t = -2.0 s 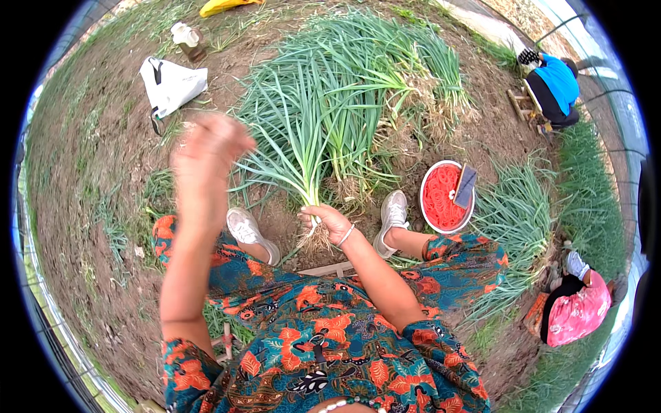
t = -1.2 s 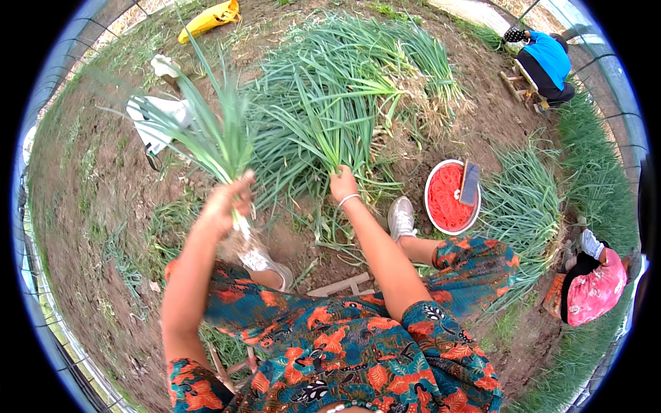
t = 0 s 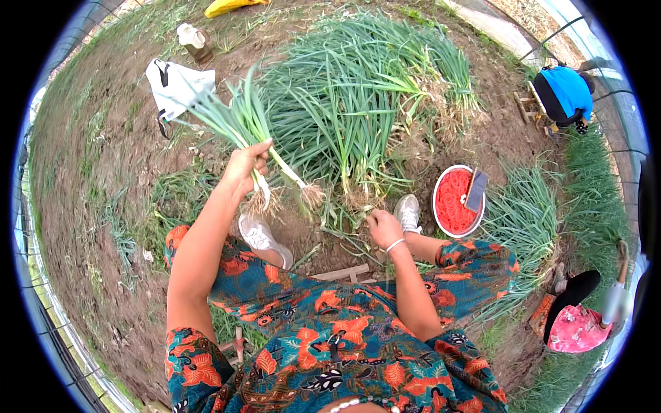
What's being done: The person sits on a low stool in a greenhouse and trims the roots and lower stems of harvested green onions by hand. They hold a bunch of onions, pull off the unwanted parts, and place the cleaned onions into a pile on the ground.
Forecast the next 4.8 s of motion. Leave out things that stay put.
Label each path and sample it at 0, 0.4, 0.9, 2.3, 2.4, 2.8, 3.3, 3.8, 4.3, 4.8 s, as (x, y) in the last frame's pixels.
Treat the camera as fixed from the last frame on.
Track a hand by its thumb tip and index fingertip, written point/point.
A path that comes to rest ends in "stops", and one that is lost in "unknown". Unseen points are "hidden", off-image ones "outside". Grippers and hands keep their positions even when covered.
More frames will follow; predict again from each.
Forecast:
bunch of green onions: (233, 134) (248, 140) (258, 157) (299, 139) (305, 151) (299, 162) (294, 163) (287, 166) (226, 80) (276, 145)
single green onion: (268, 148) (274, 153) (300, 163) hidden hidden hidden hidden hidden hidden hidden
left hand: (272, 143)/(268, 148) (277, 148)/(272, 151) (282, 170)/(283, 168) (292, 147)/(305, 149) (300, 176)/(310, 180) (288, 184)/(301, 183) (300, 182)/(306, 179) (299, 189)/(302, 192) (229, 80)/(244, 73) (286, 169)/(291, 167)
right hand: (363, 217)/(370, 215) (302, 222)/(304, 226) (305, 202)/(303, 211) (290, 190)/(288, 186) (297, 200)/(295, 202) (302, 203)/(292, 205) (306, 202)/(299, 207) (299, 206)/(293, 222) (334, 180)/(335, 179) (335, 179)/(339, 180)

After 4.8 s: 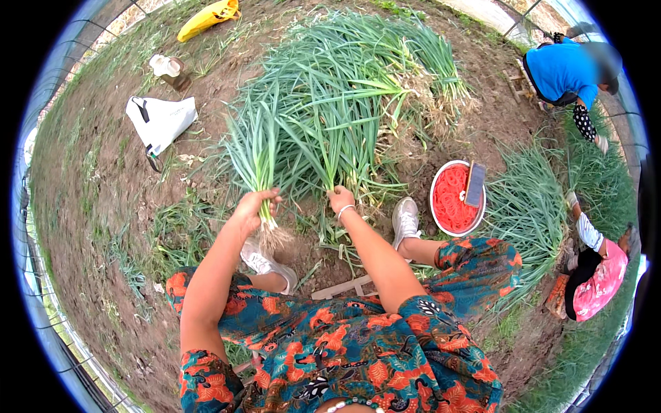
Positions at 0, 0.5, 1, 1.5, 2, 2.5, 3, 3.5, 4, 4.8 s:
bunch of green onions: (259, 170) (270, 177) (238, 175) (259, 181) (258, 179) (281, 203) (256, 202) (244, 204) (262, 202) (267, 207)
single green onion: (329, 165) (326, 163) (261, 191) (280, 202) (283, 205) (311, 223) (280, 219) hidden hidden hidden
single green onion: hidden hidden hidden hidden hidden hidden hidden hidden (336, 192) (303, 224)
left hand: (273, 194)/(278, 191) (291, 196)/(292, 199) (266, 185)/(261, 190) (288, 198)/(286, 201) (285, 197)/(279, 200) (314, 221)/(309, 225) (282, 214)/(280, 216) (265, 218)/(263, 216) (286, 222)/(291, 223) (301, 223)/(299, 223)
right hand: (327, 192)/(332, 192) (331, 190)/(337, 194) (352, 241)/(360, 236) (309, 215)/(307, 218) (320, 222)/(316, 224) (355, 207)/(345, 207) (313, 239)/(315, 244) (321, 226)/(320, 229) (336, 214)/(341, 213) (362, 234)/(367, 233)

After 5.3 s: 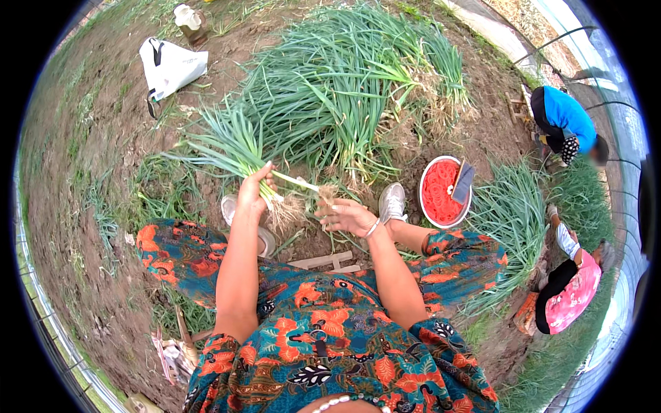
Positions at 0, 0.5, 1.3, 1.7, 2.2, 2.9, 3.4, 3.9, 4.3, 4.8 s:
bunch of green onions: (243, 157) (246, 151) (267, 155) (259, 155) (255, 152) (263, 142) (268, 157) (248, 154) (259, 155) (243, 152)
single green onion: (277, 173) (275, 166) (290, 168) hidden hidden hidden hidden hidden hidden hidden
single green onion: hidden hidden hidden hidden (347, 132) (289, 168) (289, 186) (279, 180) (288, 182) (280, 177)
left hand: (269, 163)/(272, 166) (266, 155)/(269, 159) (280, 168)/(291, 175) (285, 172)/(285, 175) (282, 171)/(280, 174) (287, 161)/(286, 163) (290, 183)/(287, 183) (274, 175)/(273, 175) (284, 175)/(284, 175) (271, 169)/(273, 168)
right hand: (334, 203)/(319, 202) (328, 197)/(320, 208) (323, 194)/(328, 200) (319, 200)/(323, 203) (334, 156)/(335, 160) (322, 195)/(324, 200) (310, 212)/(312, 219) (309, 209)/(312, 203) (321, 196)/(313, 202) (321, 200)/(322, 198)

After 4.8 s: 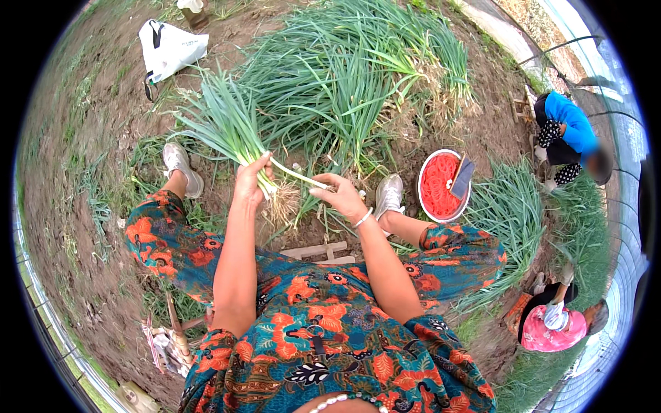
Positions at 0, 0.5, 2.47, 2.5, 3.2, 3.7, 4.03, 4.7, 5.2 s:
bunch of green onions: (239, 136) (233, 136) (238, 144) (237, 143) (258, 153) (262, 151) (264, 151) (257, 153) (258, 153)
single green onion: hidden (320, 186) (320, 186) (320, 186) (298, 152) (293, 175) (296, 176) (289, 177) (287, 174)
left hand: (267, 154)/(269, 153) (261, 151)/(263, 152) (262, 172)/(264, 168) (258, 170)/(260, 167) (284, 175)/(285, 173) (289, 174)/(285, 171) (291, 174)/(288, 170) (286, 170)/(281, 171) (286, 168)/(281, 169)
right hand: (317, 188)/(318, 186) (350, 169)/(349, 180) (305, 204)/(305, 215) (306, 208)/(306, 218) (306, 182)/(305, 187) (330, 178)/(331, 187) (326, 174)/(329, 173) (330, 201)/(333, 201) (320, 181)/(313, 186)

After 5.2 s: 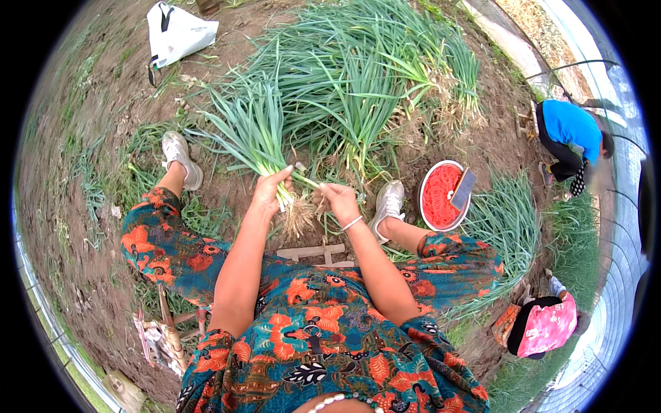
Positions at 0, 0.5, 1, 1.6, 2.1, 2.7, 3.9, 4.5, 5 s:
bunch of green onions: (263, 150) (262, 152) (248, 127) (270, 146) (250, 147) (262, 149) (261, 151) (264, 140) (272, 149)
single green onion: hidden hidden (362, 131) (338, 135) (290, 168) (327, 121) (288, 145) hidden hidden
single green onion: hidden hidden hidden hidden hidden hidden hidden (349, 124) (292, 165)
left hand: (291, 168)/(286, 169) (280, 162)/(289, 168) (271, 151)/(269, 153) (297, 169)/(296, 170) (282, 160)/(281, 159) (292, 169)/(293, 163) (289, 167)/(292, 160) (288, 167)/(285, 167) (302, 174)/(300, 172)
right hand: (325, 183)/(318, 188) (317, 188)/(316, 192) (359, 161)/(361, 160) (336, 165)/(331, 168) (353, 182)/(359, 186) (344, 153)/(340, 150) (320, 184)/(325, 188) (337, 155)/(347, 144) (307, 187)/(309, 183)

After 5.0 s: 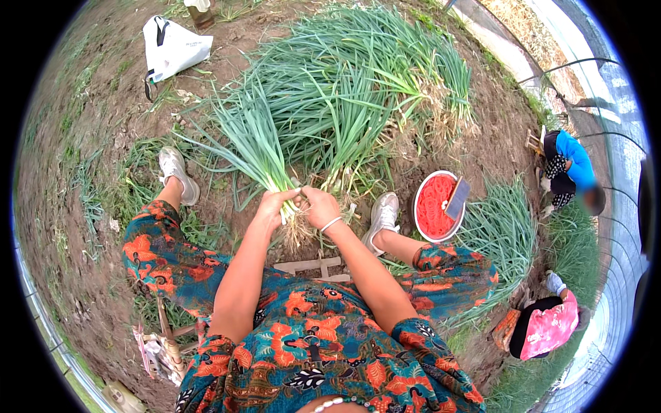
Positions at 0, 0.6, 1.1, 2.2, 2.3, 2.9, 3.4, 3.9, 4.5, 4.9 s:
bunch of green onions: (266, 165) (249, 161) (247, 159) (256, 165) (260, 167) (262, 164) (251, 158) (250, 152) (270, 161) (244, 154)
single green onion: (287, 181) (284, 183) (280, 182) (287, 158) (290, 148) hidden hidden hidden hidden hidden
single green onion: hidden hidden hidden hidden hidden hidden hidden (338, 154) (308, 162) (276, 171)
left hand: (297, 189)/(295, 187) (281, 179)/(280, 175) (280, 178)/(276, 174) (281, 178)/(283, 177) (283, 181)/(288, 180) (290, 179)/(287, 179) (273, 167)/(271, 169) (275, 177)/(276, 174) (298, 185)/(296, 182) (275, 171)/(273, 166)
right hand: (302, 201)/(304, 197) (306, 204)/(310, 191) (343, 189)/(354, 191) (319, 189)/(316, 197) (317, 185)/(316, 191) (309, 195)/(314, 205) (299, 209)/(297, 197) (324, 182)/(330, 181) (317, 191)/(317, 192) (362, 191)/(372, 186)

